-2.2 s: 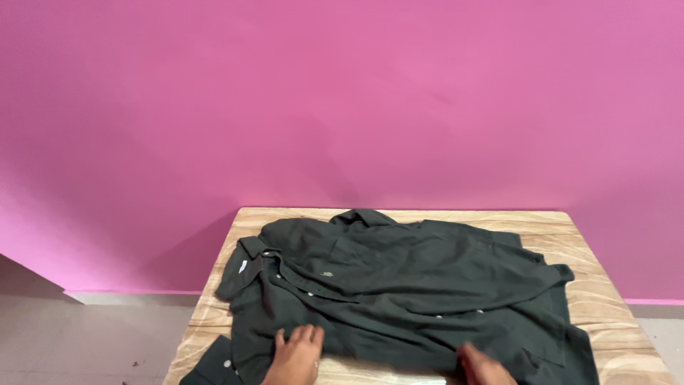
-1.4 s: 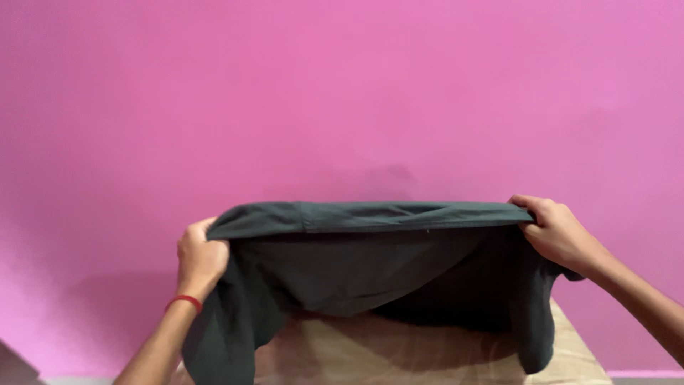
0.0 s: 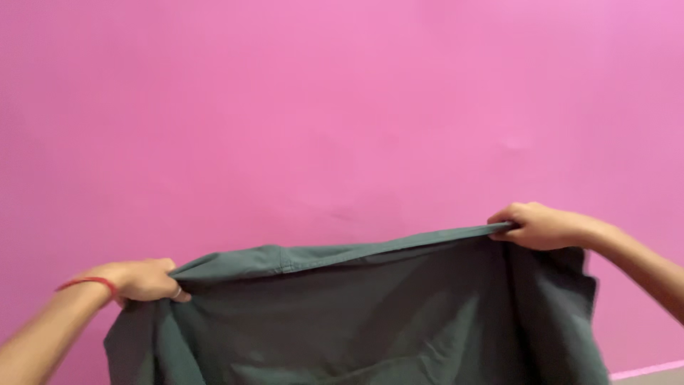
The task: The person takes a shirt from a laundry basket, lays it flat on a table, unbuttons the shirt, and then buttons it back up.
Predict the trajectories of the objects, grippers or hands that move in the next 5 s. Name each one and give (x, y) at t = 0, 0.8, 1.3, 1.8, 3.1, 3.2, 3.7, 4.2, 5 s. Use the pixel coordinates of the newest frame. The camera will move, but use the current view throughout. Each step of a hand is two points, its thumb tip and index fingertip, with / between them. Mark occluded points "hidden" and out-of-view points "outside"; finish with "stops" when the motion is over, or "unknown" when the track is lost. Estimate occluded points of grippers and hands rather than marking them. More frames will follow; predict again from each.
dark green button-up shirt: (358, 315) (374, 229) (370, 380) (356, 353) outside outside stops
left hand: (187, 296)/(177, 287) (219, 229)/(227, 192) outside (181, 343)/(192, 334) outside outside (281, 380)/outside (279, 365)/(283, 371) (300, 328)/(302, 329)
right hand: (494, 235)/(485, 223) (559, 191)/(546, 183) (515, 381)/(503, 368) (524, 327)/(508, 319) outside outside outside outside (452, 353)/(447, 341)

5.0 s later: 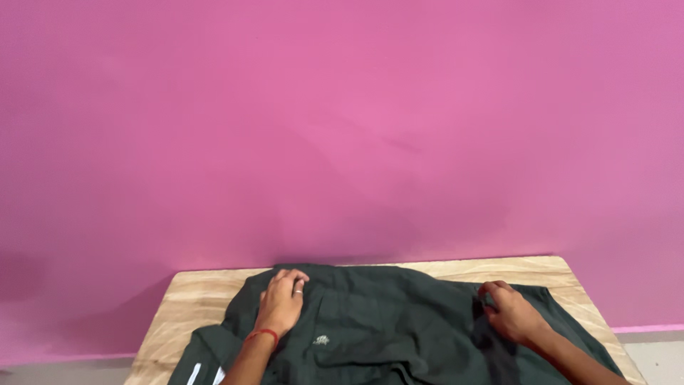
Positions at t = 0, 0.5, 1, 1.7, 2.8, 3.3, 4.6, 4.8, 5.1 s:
dark green button-up shirt: (390, 340) (393, 334) (400, 338) (395, 334) (395, 334) (397, 340) (408, 367) stops
left hand: (301, 285)/(304, 284) (310, 261)/(303, 270) (298, 264)/(293, 273) (298, 295)/(286, 274) (331, 366)/(313, 340) outside/(361, 374) outside/(452, 374) outside outside/(503, 384)
right hand: (488, 309)/(482, 293) (505, 297)/(497, 273) (532, 296)/(531, 279) (516, 303)/(511, 283) outside/(552, 367) outside/(565, 381) outside outside outside

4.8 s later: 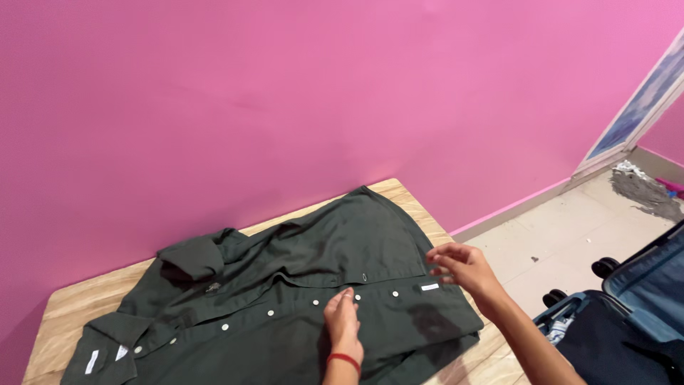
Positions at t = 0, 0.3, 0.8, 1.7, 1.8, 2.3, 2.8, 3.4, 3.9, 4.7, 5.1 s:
dark green button-up shirt: (286, 308) (286, 308) (268, 312) (286, 310) (288, 308) (291, 310) (288, 312) (300, 307) (300, 306) (295, 307) (302, 303)
left hand: (349, 290)/(352, 290) (354, 288)/(357, 287) (342, 297)/(342, 297) (361, 293)/(358, 289) (371, 293)/(365, 286) (390, 277)/(378, 276) (382, 276)/(379, 277) (388, 264)/(387, 268) (389, 264)/(389, 268) (386, 265)/(385, 268) (386, 259)/(382, 266)
right hand: (435, 259)/(428, 262) (420, 247)/(416, 245) (389, 270)/(379, 255) (428, 259)/(405, 254) (413, 264)/(394, 253) (380, 240)/(377, 240) (388, 261)/(385, 262) (389, 258)/(386, 257) (394, 258)/(389, 258) (386, 266)/(386, 268) (393, 260)/(389, 259)

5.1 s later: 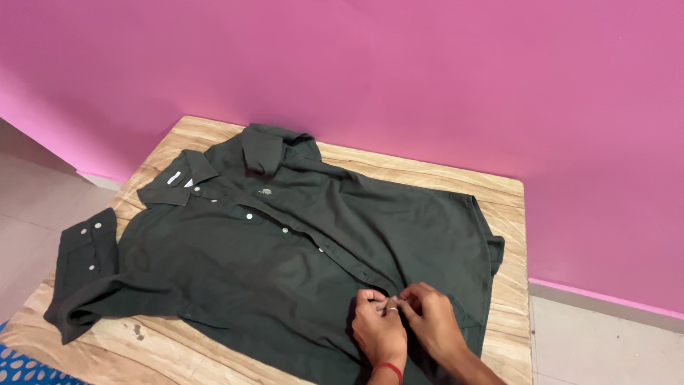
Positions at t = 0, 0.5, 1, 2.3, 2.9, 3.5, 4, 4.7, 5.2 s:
dark green button-up shirt: (308, 257) (314, 258) (314, 259) (257, 233) (260, 240) (265, 238) (271, 239) (278, 242) (258, 236)
left hand: (394, 296)/(382, 298) (398, 302)/(374, 302) (399, 300)/(384, 299) (348, 296)/(334, 293) (359, 276)/(342, 280) (360, 278)/(338, 277) (361, 279)/(342, 279) (367, 290)/(348, 285) (293, 284)/(277, 247)
right hand: (401, 305)/(402, 300) (410, 307)/(411, 304) (418, 294)/(417, 293) (353, 302)/(358, 298) (359, 284)/(363, 279) (365, 285)/(368, 280) (371, 283)/(371, 277) (379, 282)/(376, 282) (377, 338)/(381, 300)

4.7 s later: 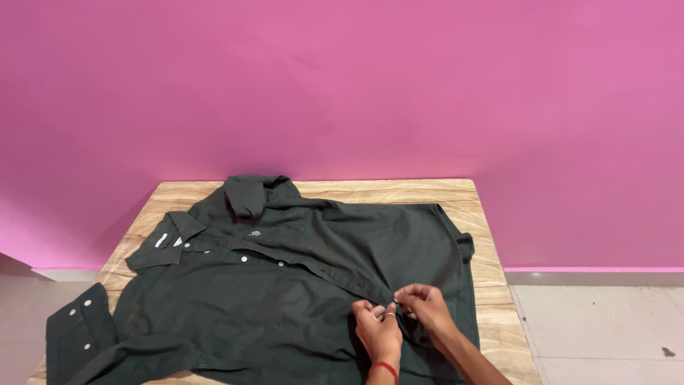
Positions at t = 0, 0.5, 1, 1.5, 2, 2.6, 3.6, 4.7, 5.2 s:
dark green button-up shirt: (299, 282) (281, 282) (281, 282) (281, 282) (281, 282) (281, 282) (257, 285) (278, 278) (280, 277)
left hand: (392, 305)/(372, 307) (324, 320)/(299, 289) (222, 328)/(197, 302) (200, 301)/(188, 269) (200, 289)/(188, 262) (247, 295)/(245, 288) (328, 325)/(325, 304) (356, 326)/(354, 317) (354, 316)/(351, 312)
right hand: (400, 294)/(397, 296) (414, 348)/(407, 311) (444, 344)/(446, 312) (397, 331)/(390, 290) (392, 330)/(380, 293) (385, 319)/(386, 296) (367, 327)/(358, 297) (454, 335)/(471, 333) (447, 347)/(476, 342)

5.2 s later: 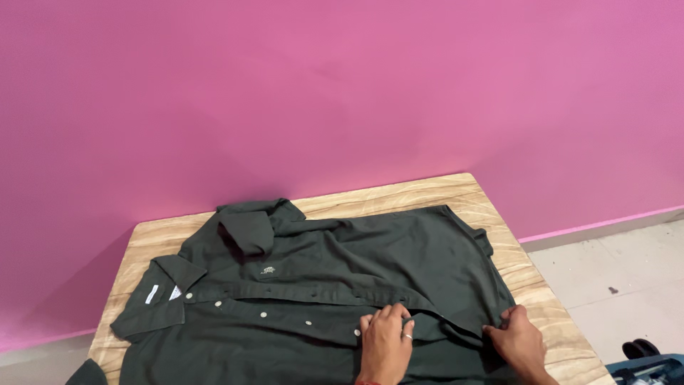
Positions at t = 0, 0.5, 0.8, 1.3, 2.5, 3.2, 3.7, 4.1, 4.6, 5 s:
dark green button-up shirt: (321, 302) (338, 301) (332, 303) (312, 306) (305, 313) stops
left hand: (413, 321)/(408, 318) (406, 338)/(402, 321) (404, 330)/(392, 326) (396, 332)/(388, 334) (386, 320)/(385, 321) (378, 321)/(380, 316) (384, 318)/(383, 327) (384, 322)/(360, 326) (379, 296)/(362, 301) (378, 301)/(364, 302)
right hand: (487, 331)/(510, 318) (529, 332)/(533, 318) (442, 320)/(438, 305) (399, 316)/(396, 304) (393, 312)/(390, 309) (389, 316)/(390, 313) (393, 318)/(392, 315) (395, 316)/(394, 314) (390, 288)/(392, 289) (389, 293)/(389, 296)

